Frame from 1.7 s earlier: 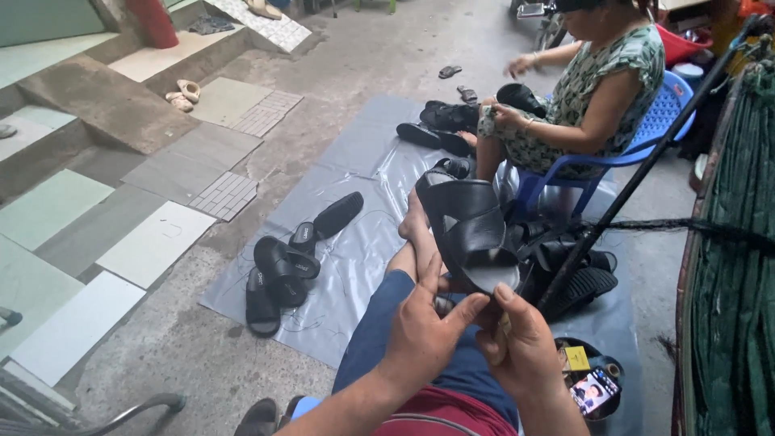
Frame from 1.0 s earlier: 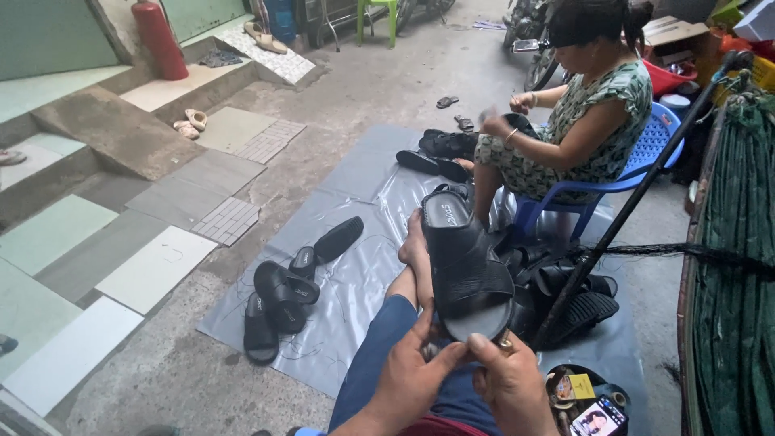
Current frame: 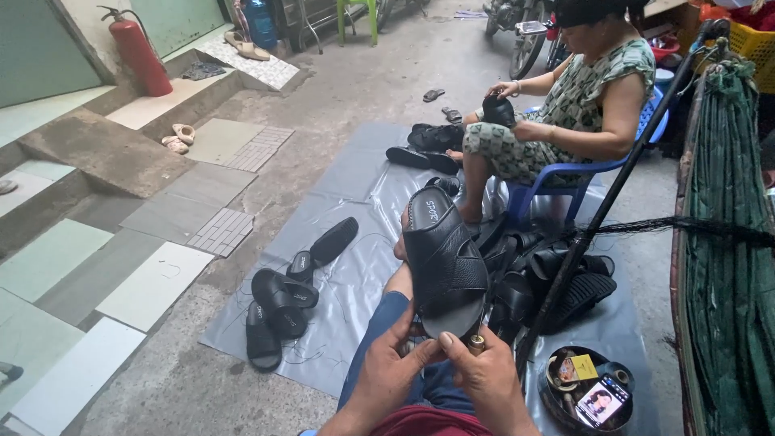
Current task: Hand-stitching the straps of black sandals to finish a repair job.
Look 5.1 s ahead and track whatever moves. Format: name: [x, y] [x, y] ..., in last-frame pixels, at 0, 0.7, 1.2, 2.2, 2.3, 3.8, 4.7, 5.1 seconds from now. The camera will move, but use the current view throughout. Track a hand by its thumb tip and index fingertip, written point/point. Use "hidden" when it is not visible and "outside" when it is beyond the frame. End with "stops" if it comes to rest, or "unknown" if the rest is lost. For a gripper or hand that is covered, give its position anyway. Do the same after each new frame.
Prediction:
black cross-strap sandal: [446, 264] [452, 343] [419, 327] [440, 299] [441, 302] [440, 299] [436, 293] [438, 289]
brass-handled stitching awl: [477, 344] [504, 318] [489, 299] [468, 273] [470, 280] [465, 282] [460, 283] [459, 280]
left hand: [437, 340]/[422, 296] [419, 397]/[428, 375] [276, 332]/[281, 321] [453, 295]/[453, 265] [453, 294]/[454, 267] [461, 297]/[460, 270] [435, 289]/[438, 292] [435, 278]/[446, 273]
right hand: [442, 336]/[446, 343] [484, 315]/[480, 296] [416, 261]/[425, 283] [484, 283]/[465, 271] [485, 289]/[465, 278] [473, 289]/[462, 281] [467, 293]/[455, 282] [462, 289]/[454, 279]

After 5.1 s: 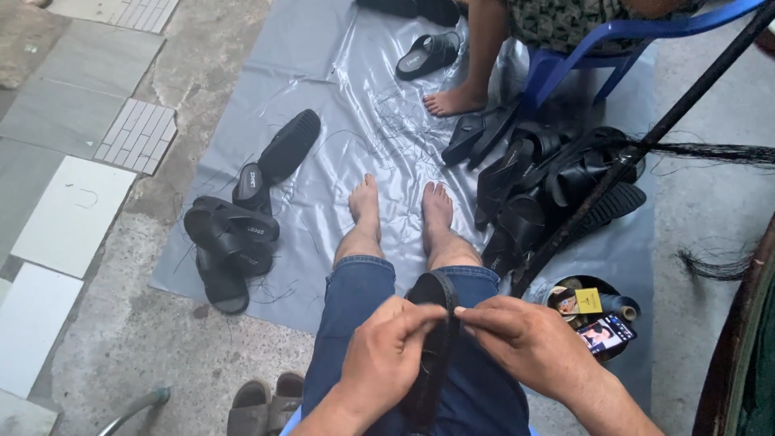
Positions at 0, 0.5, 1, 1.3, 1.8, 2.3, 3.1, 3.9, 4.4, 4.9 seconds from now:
black cross-strap sandal: [431, 348] [430, 353] [417, 350] [417, 353] [421, 352] [416, 350] [410, 359] [413, 354] [404, 349] [417, 344]
brass-handled stitching awl: [465, 315] [481, 319] [496, 323] [493, 323] [454, 346] [554, 306] [492, 318] [464, 319] [445, 315] [459, 305]
black stitching thread: hidden hidden [424, 317] [426, 321] [423, 338] [412, 337] [427, 323] hidden hidden hidden
left hand: [426, 323]/[445, 313] [442, 321]/[461, 308] [407, 332]/[406, 296] [403, 338]/[407, 302] [429, 348]/[425, 316] [390, 342]/[402, 337] [426, 345]/[417, 300] [419, 327]/[419, 329] [399, 330]/[393, 301] [440, 323]/[437, 280]
right hand: [469, 333]/[457, 312] [512, 354]/[470, 323] [463, 324]/[462, 325] [467, 322]/[471, 336] [431, 346]/[425, 329] [526, 295]/[531, 255] [461, 317]/[454, 320] [444, 329]/[431, 314] [469, 332]/[440, 312] [487, 319]/[452, 302]

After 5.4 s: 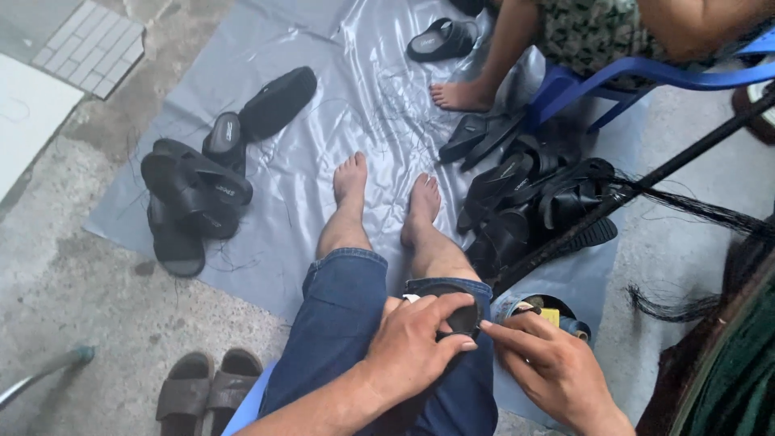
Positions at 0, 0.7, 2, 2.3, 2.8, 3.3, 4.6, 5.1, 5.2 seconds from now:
black cross-strap sandal: [441, 344] [438, 344] [452, 371] [450, 378] [429, 370] [421, 372] [416, 381] stops
brass-handled stitching awl: [487, 327] [475, 324] [480, 332] [529, 333] [509, 343] [497, 339] [494, 340] [501, 352] [506, 350]
black stitching thread: hidden hidden hidden hidden [440, 337] [431, 339] [425, 347] hidden hidden
left hand: [471, 343]/[473, 304] [470, 341]/[467, 301] [452, 339]/[460, 324] [471, 337]/[491, 324] [427, 364]/[427, 315] [414, 367]/[421, 319] [403, 375]/[403, 380] [449, 379]/[430, 321] [448, 360]/[434, 319]
right hand: [503, 347]/[481, 326] [489, 336]/[481, 326] [489, 353]/[477, 333] [556, 368]/[523, 329] [476, 338]/[472, 340] [470, 337]/[468, 334] [469, 335]/[468, 330] [465, 349]/[458, 337] [467, 347]/[461, 338]

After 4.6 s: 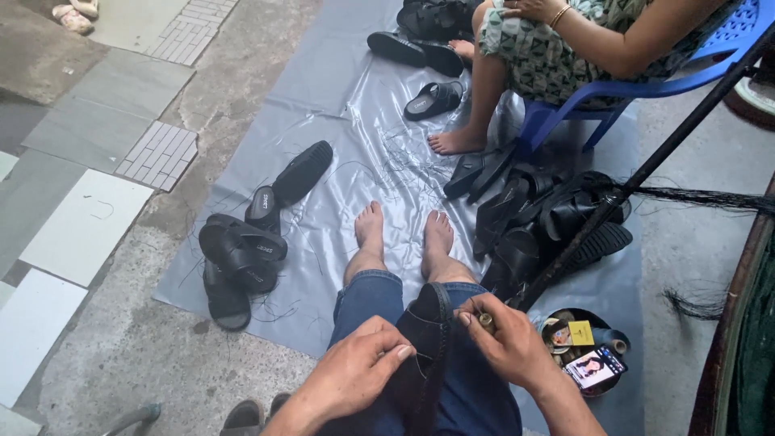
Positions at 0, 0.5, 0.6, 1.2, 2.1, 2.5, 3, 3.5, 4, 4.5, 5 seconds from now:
black cross-strap sandal: [420, 355] [421, 357] [423, 356] [424, 348] [419, 345] [432, 345] [441, 331] [438, 328] [444, 338] [451, 359] [444, 372]
brass-handled stitching awl: [486, 320] [491, 327] [495, 325] [486, 324] [455, 305] [470, 304] [479, 302] [476, 300] [476, 305] [485, 356] [475, 368]
left hand: [407, 348]/[411, 358] [443, 344]/[428, 308] [442, 331]/[433, 309] [454, 341]/[454, 317] [440, 322]/[436, 286] [453, 319]/[452, 285] [468, 317]/[467, 286] [467, 315]/[464, 284] [466, 323]/[450, 285] [459, 379]/[464, 312] [457, 391]/[447, 327]
right hand: [464, 317]/[464, 316] [460, 328]/[455, 321] [462, 326]/[457, 322] [454, 330]/[468, 338] [484, 320]/[451, 306] [497, 318]/[465, 303] [499, 311]/[474, 300] [492, 309]/[475, 298] [495, 317]/[477, 304] [495, 380]/[477, 353] [485, 388]/[474, 365]

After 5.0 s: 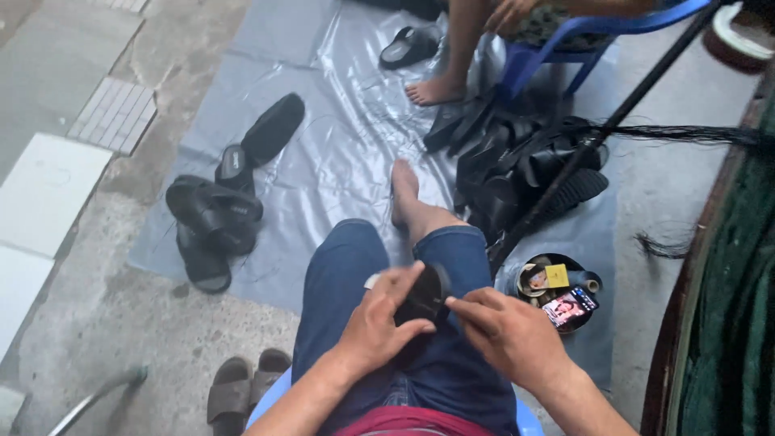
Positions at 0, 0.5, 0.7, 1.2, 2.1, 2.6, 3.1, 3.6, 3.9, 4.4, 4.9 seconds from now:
black cross-strap sandal: [419, 309] [414, 297] [417, 299] [420, 305] [417, 307] [413, 310] [405, 308] [404, 308] [399, 312] [400, 309] [394, 316]
brass-handled stitching awl: [449, 303] [439, 287] [439, 288] [440, 290] [438, 291] [454, 296] [470, 302] [426, 313] [479, 280] [458, 301] [462, 297]
left hand: [433, 326]/[421, 265] [417, 299]/[417, 294] [416, 304]/[416, 291] [420, 302]/[418, 299] [408, 294]/[405, 278] [422, 290]/[420, 285] [408, 316]/[399, 285] [410, 320]/[402, 293] [386, 297]/[392, 295] [379, 325]/[386, 338] [389, 295]/[399, 294]
right hand: [460, 320]/[448, 300] [452, 306]/[438, 285] [455, 306]/[439, 284] [451, 307]/[438, 288] [448, 310]/[438, 289] [504, 307]/[474, 283] [444, 300]/[443, 306] [413, 315]/[407, 304] [449, 284]/[452, 281] [437, 303]/[433, 277] [438, 296]/[435, 298]

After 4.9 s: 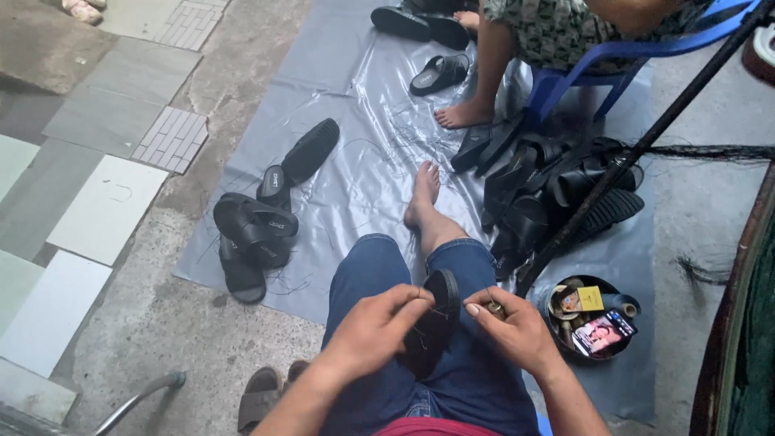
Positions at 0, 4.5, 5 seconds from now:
brass-handled stitching awl: [494, 310] [560, 427] [496, 424]
left hand: [424, 302]/[434, 303] [205, 368]/[220, 352] outside/[464, 391]
right hand: [471, 308]/[468, 310] [518, 413]/[515, 415] [462, 420]/[461, 429]

